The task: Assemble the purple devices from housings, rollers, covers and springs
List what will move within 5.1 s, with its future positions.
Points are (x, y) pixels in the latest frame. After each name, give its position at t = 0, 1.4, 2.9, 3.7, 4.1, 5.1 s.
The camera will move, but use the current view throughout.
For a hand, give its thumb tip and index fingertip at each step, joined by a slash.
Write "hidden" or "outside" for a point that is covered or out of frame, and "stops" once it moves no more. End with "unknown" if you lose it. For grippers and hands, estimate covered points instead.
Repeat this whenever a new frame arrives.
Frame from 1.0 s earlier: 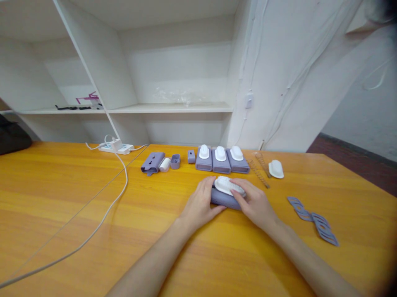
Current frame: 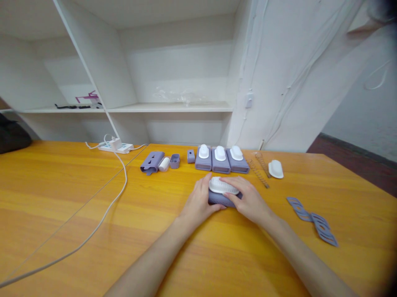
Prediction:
purple housing with clear end cap: (223, 199) (222, 199) (223, 198) (224, 196) (225, 196) (232, 200)
right hand: (226, 192)/(220, 179) (224, 193)/(217, 181) (226, 193)/(218, 179) (228, 190)/(220, 178) (229, 189)/(221, 178) (232, 185)/(224, 177)

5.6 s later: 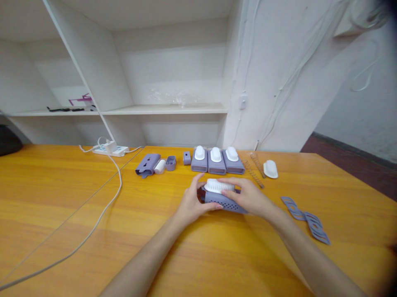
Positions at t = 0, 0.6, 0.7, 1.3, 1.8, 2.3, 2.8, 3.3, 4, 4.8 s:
purple housing with clear end cap: (225, 201) (220, 196) (220, 196) (219, 196) (218, 195) (216, 196) (218, 196) (218, 189) (217, 185) (216, 185)
white oval brush cover: (219, 186) (216, 185) (217, 185) (217, 185) (218, 185) (217, 186) (219, 187) (214, 180) (212, 178) (212, 178)
left hand: (221, 208)/(205, 174) (216, 204)/(205, 177) (216, 203)/(205, 178) (215, 201)/(209, 179) (217, 203)/(209, 180) (215, 203)/(207, 187) (217, 203)/(209, 186) (210, 195)/(205, 181) (209, 193)/(201, 180) (208, 194)/(201, 179)
right hand: (224, 191)/(217, 181) (221, 191)/(221, 176) (222, 191)/(221, 179) (222, 193)/(222, 182) (220, 192)/(222, 181) (214, 196)/(220, 178) (216, 195)/(221, 177) (247, 187)/(255, 176) (248, 194)/(252, 185) (259, 192)/(257, 187)

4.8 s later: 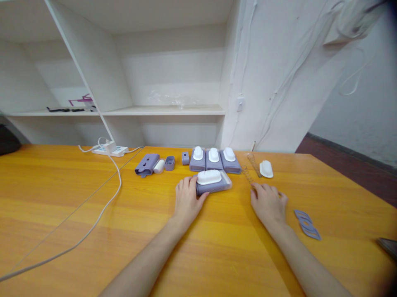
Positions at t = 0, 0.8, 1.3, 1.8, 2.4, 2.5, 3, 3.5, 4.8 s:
purple slotted plate: (286, 205) (286, 205) (230, 215) (219, 204) (213, 195) (214, 195) (211, 197) (206, 194) (217, 199)
long metal coil spring: (249, 179) (260, 180) (246, 200) (238, 195) (230, 191) (226, 193) (219, 192) (210, 179) (243, 189)
left hand: (206, 192)/(199, 178) (207, 192)/(202, 176) (238, 240)/(240, 217) (223, 213)/(222, 199) (213, 199)/(214, 193) (212, 198)/(215, 191) (217, 200)/(217, 198) (206, 189)/(207, 194) (218, 198)/(214, 189)
right hand: (255, 190)/(253, 186) (257, 186)/(257, 184) (245, 183)/(237, 189) unknown

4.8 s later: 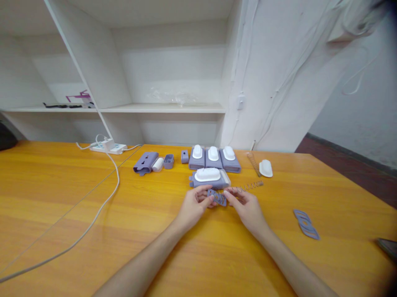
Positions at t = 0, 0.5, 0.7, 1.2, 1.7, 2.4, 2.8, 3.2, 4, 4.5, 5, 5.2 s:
long metal coil spring: (243, 188) (243, 191) (244, 191) (240, 199) (236, 200) (242, 206) (242, 203) (242, 204) (242, 203) (242, 203) (241, 191) (242, 189)
left hand: (218, 197)/(214, 187) (217, 195)/(214, 186) (216, 195)/(213, 187) (217, 197)/(209, 191) (217, 197)/(209, 193) (215, 196)/(207, 193) (217, 196)/(210, 190) (216, 198)/(214, 191) (216, 195)/(211, 193) (216, 195)/(213, 193) (217, 196)/(214, 193) (221, 204)/(216, 189)
right hand: (226, 193)/(224, 193) (225, 194)/(222, 192) (225, 194)/(223, 191) (221, 201)/(220, 194) (220, 203)/(218, 193) (220, 203)/(218, 195) (220, 201)/(219, 194) (220, 202)/(219, 195) (219, 202)/(218, 196) (220, 203)/(218, 196) (220, 200)/(221, 197) (220, 198)/(224, 196)

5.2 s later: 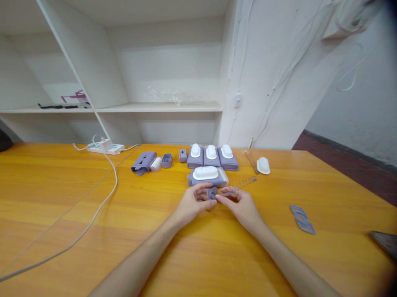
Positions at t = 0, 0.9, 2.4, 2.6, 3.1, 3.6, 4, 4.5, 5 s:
long metal coil spring: (239, 186) (246, 188) (242, 214) (242, 209) (242, 199) (243, 200) (242, 198) stops
left hand: (218, 202)/(214, 187) (215, 195)/(213, 192) (216, 198)/(213, 186) (216, 199)/(212, 183) (215, 195)/(208, 182) (214, 195)/(210, 185) (216, 195)/(214, 188) stops

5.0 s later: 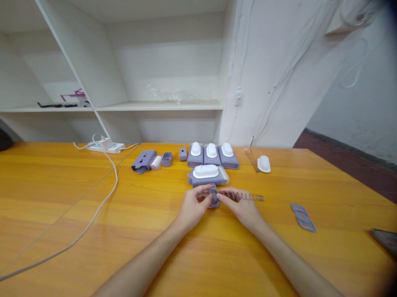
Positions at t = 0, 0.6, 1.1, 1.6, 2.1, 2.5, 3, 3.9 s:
purple slotted plate: (213, 196) (212, 196) (212, 196) (212, 197) (212, 199) (212, 204) (212, 207) (213, 197)
long metal coil spring: (241, 196) (241, 198) (238, 201) (238, 205) (237, 202) (236, 201) (234, 207) (241, 188)
left hand: (216, 195)/(215, 187) (216, 195)/(214, 187) (213, 197)/(210, 182) (213, 197)/(211, 186) (214, 199)/(212, 187) (214, 203)/(214, 191) (213, 205)/(214, 194) (223, 214)/(215, 187)
right hand: (219, 195)/(217, 194) (219, 196)/(217, 192) (217, 198)/(215, 193) (217, 199)/(216, 193) (216, 202)/(214, 192) (216, 205)/(213, 197) (217, 207)/(212, 198) (220, 195)/(220, 191)

